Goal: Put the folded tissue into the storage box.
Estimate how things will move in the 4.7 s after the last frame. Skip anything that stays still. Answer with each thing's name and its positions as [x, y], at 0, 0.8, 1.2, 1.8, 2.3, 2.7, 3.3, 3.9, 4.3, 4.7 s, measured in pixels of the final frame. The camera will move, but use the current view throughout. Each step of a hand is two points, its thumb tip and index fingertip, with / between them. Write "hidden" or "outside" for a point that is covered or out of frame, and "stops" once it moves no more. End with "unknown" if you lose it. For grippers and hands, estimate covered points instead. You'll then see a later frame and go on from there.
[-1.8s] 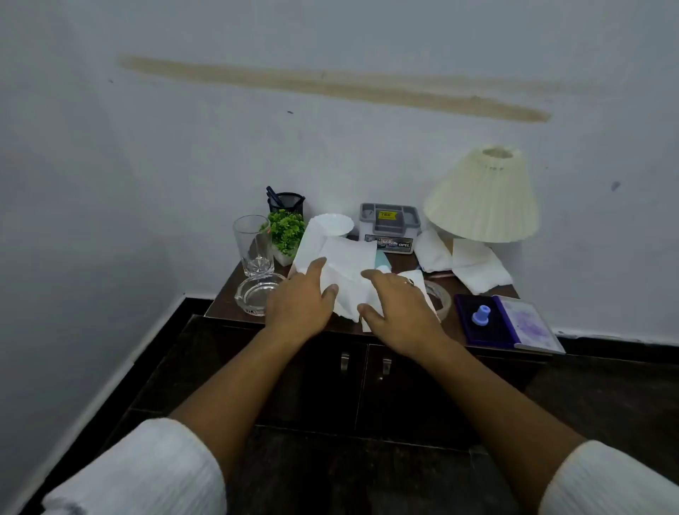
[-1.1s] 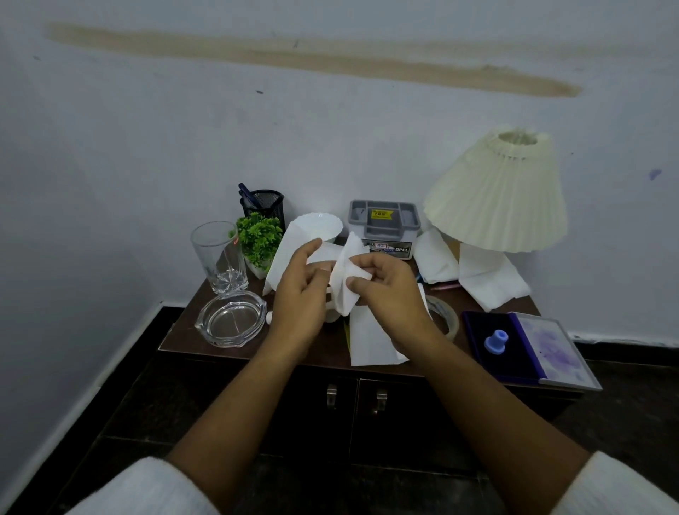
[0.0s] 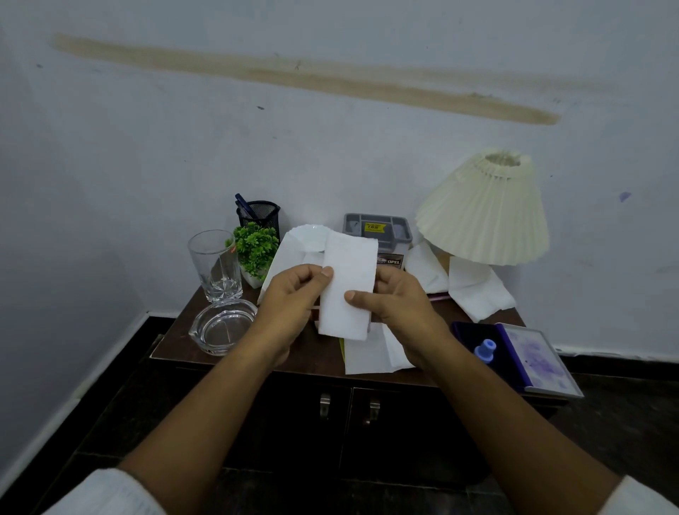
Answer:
white paper tissue: [348, 285] [347, 274] [350, 215] [357, 227] [350, 238] [344, 220] [360, 230] [371, 214] [372, 193] [372, 190]
grey plastic storage box: [380, 238] [380, 238] [380, 238] [375, 244] [370, 256] [374, 256] [364, 257] stops
left hand: [330, 271]/[336, 284] [326, 277]/[341, 265] [326, 200]/[339, 205] [329, 195]/[337, 214] [325, 208]/[332, 227] [331, 219]/[331, 208] [344, 237]/[347, 212] [341, 238]/[354, 219] [347, 228]/[358, 209] [346, 233]/[357, 208]
right hand: [349, 291]/[352, 265] [363, 271]/[367, 266] [392, 258]/[405, 233] [390, 254]/[396, 235] [390, 266]/[391, 250] [389, 249]/[392, 229] [376, 233]/[387, 220] [380, 236]/[370, 223] [386, 235]/[382, 207] [376, 241]/[376, 208]

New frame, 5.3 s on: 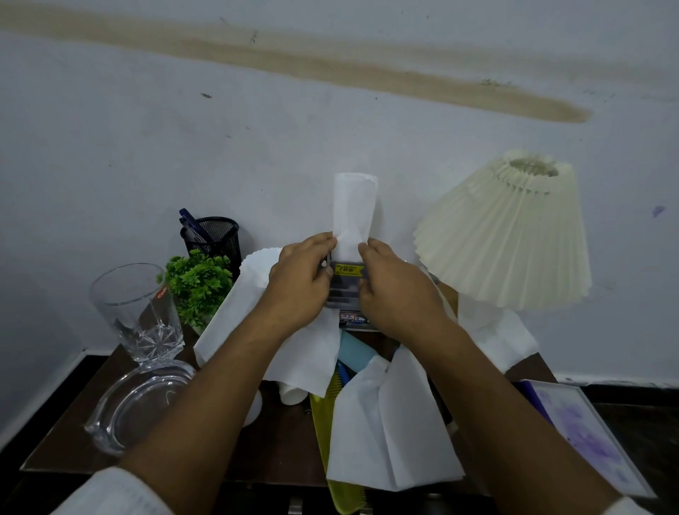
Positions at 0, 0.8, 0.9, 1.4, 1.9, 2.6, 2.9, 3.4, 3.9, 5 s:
white paper tissue: [353, 217] [356, 221] [356, 221] [352, 219] [356, 221] [355, 225] [355, 230] [351, 236] [353, 236] [340, 240]
white paper tissue: [304, 350] [304, 350] [304, 350] [304, 350] [304, 350] [304, 350] [304, 350] [304, 350] [304, 350] [268, 345]
left hand: [324, 269]/[333, 239] [332, 268]/[334, 243] [333, 267]/[334, 244] [331, 269]/[333, 241] [331, 269]/[333, 242] [330, 264]/[335, 246] [333, 262]/[339, 249] [338, 263]/[337, 243] [337, 264]/[334, 238] [218, 292]/[236, 273]
right hand: [360, 278]/[356, 250] [358, 275]/[356, 258] [360, 275]/[359, 261] [357, 278]/[360, 268] [353, 280]/[351, 259] [364, 266]/[366, 252] [365, 265]/[364, 251] [364, 268]/[365, 265] [362, 267]/[362, 263] [335, 339]/[337, 338]

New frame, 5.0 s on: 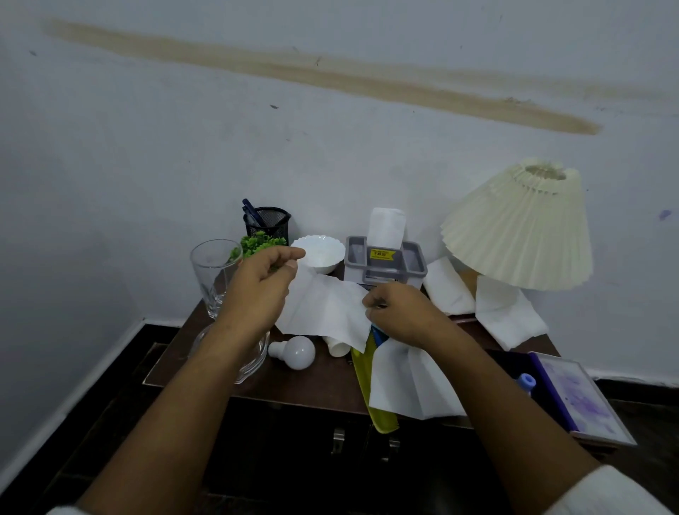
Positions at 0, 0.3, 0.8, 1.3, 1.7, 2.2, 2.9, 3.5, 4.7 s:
white paper tissue: [324, 306] [329, 309] [335, 309] [356, 267] [317, 255] [354, 277] [386, 298] [383, 278] [366, 286]
left hand: [290, 261]/[304, 248] [304, 271]/[319, 260] [319, 285]/[330, 265] [366, 308]/[328, 232] [303, 238]/[314, 232] [329, 247]/[347, 252] [350, 270]/[349, 235] [333, 240]/[336, 244] [337, 270]/[339, 256]
right hand: [373, 308]/[373, 310] [369, 278]/[362, 278] [357, 297]/[354, 297] [385, 222]/[367, 229] [396, 236]/[392, 223] [390, 292]/[406, 230] [420, 265]/[423, 245] [405, 266]/[404, 249] [431, 246]/[418, 235]

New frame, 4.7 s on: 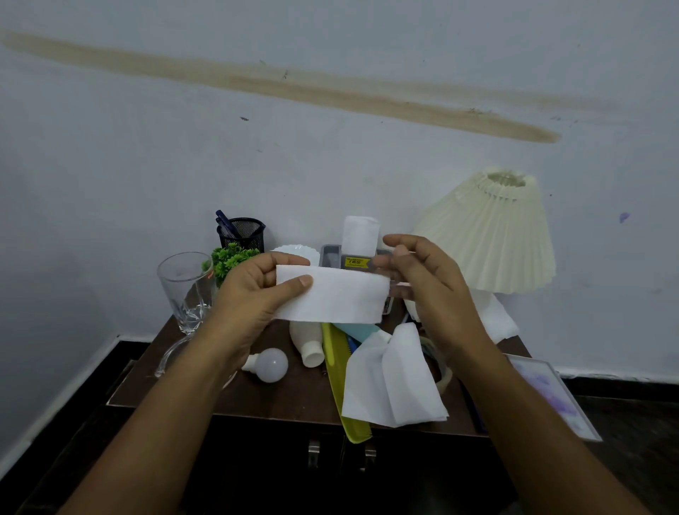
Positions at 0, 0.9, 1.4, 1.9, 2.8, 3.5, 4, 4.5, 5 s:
white paper tissue: [332, 295] [318, 311] [348, 294] [348, 328] [319, 322] [333, 295] [374, 233] [350, 229] [325, 244]
left hand: [305, 280]/[307, 266] [304, 263]/[312, 268] [333, 291]/[330, 262] [335, 285]/[341, 289] [309, 265]/[319, 276] [314, 285]/[328, 274] [293, 236]/[304, 238] [289, 230]/[309, 240] [283, 228]/[306, 237]
right hand: [396, 253]/[384, 243] [337, 317]/[339, 306] [361, 278]/[362, 281] [341, 293]/[340, 304] [336, 313]/[336, 301] [346, 313]/[336, 305] [372, 260]/[372, 238] [343, 253]/[349, 235] [320, 268]/[322, 260]

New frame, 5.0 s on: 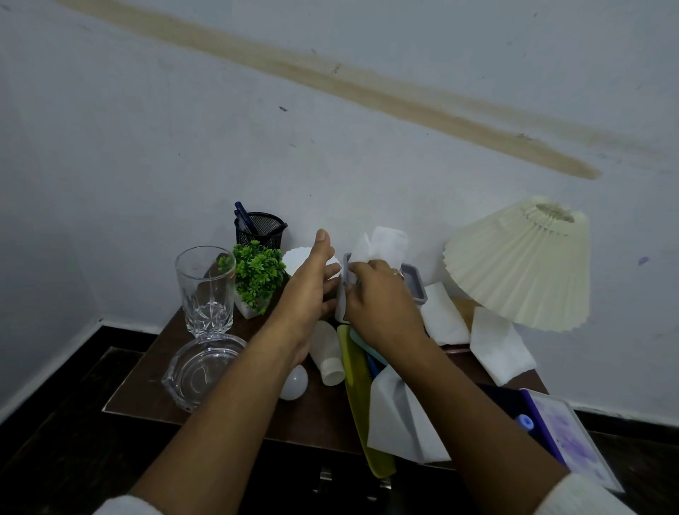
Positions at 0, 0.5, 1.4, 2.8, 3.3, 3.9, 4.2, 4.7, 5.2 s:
white paper tissue: [442, 314] [442, 314] [439, 303] [437, 323] [409, 287] [396, 333] [395, 353] [398, 337] [413, 328]
left hand: [323, 234]/[338, 245] [321, 233]/[335, 242] [376, 274]/[397, 294] [432, 303]/[435, 303] [398, 300]/[393, 283] [385, 293]/[398, 298] [377, 287]/[401, 298] [386, 291]/[400, 300] [407, 313]/[416, 327]
right hand: [351, 279]/[350, 270] [347, 291]/[336, 272] [441, 331]/[431, 319] [445, 328]/[438, 305] [446, 300]/[443, 293] [416, 314]/[407, 310] [404, 321]/[393, 313] [409, 315]/[394, 315] [433, 302]/[429, 296]

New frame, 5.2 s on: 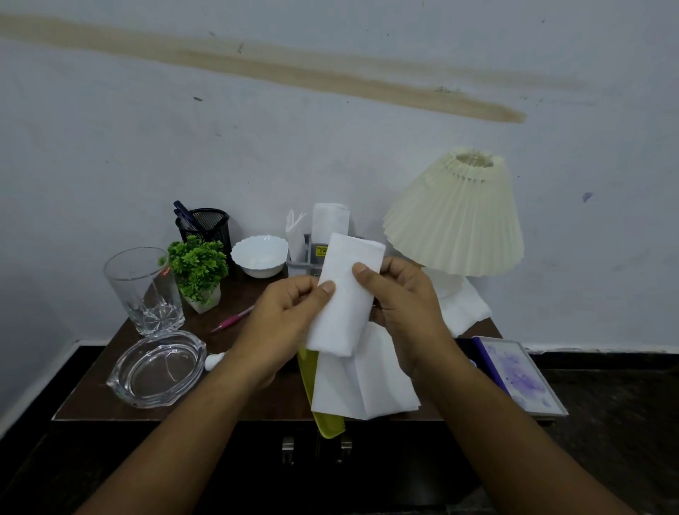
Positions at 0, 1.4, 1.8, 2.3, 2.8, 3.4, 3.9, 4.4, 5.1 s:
white paper tissue: [345, 294] [311, 310] [327, 308] [340, 275] [373, 221] [367, 229] [360, 229] [363, 235] [358, 234]
left hand: [331, 280]/[345, 292] [284, 252]/[293, 276] [316, 274]/[322, 270] [306, 272]/[308, 255] [290, 240]/[301, 236] [286, 234]/[306, 241] [287, 235]/[308, 241] [286, 234]/[307, 240] [294, 240]/[311, 241]
right hand: [357, 266]/[357, 261] [338, 311]/[333, 310] [337, 304]/[353, 288] [348, 296]/[341, 269] [351, 264]/[368, 215] [352, 269]/[357, 247] [342, 266]/[349, 246] [339, 273]/[355, 254] [342, 291]/[352, 254]

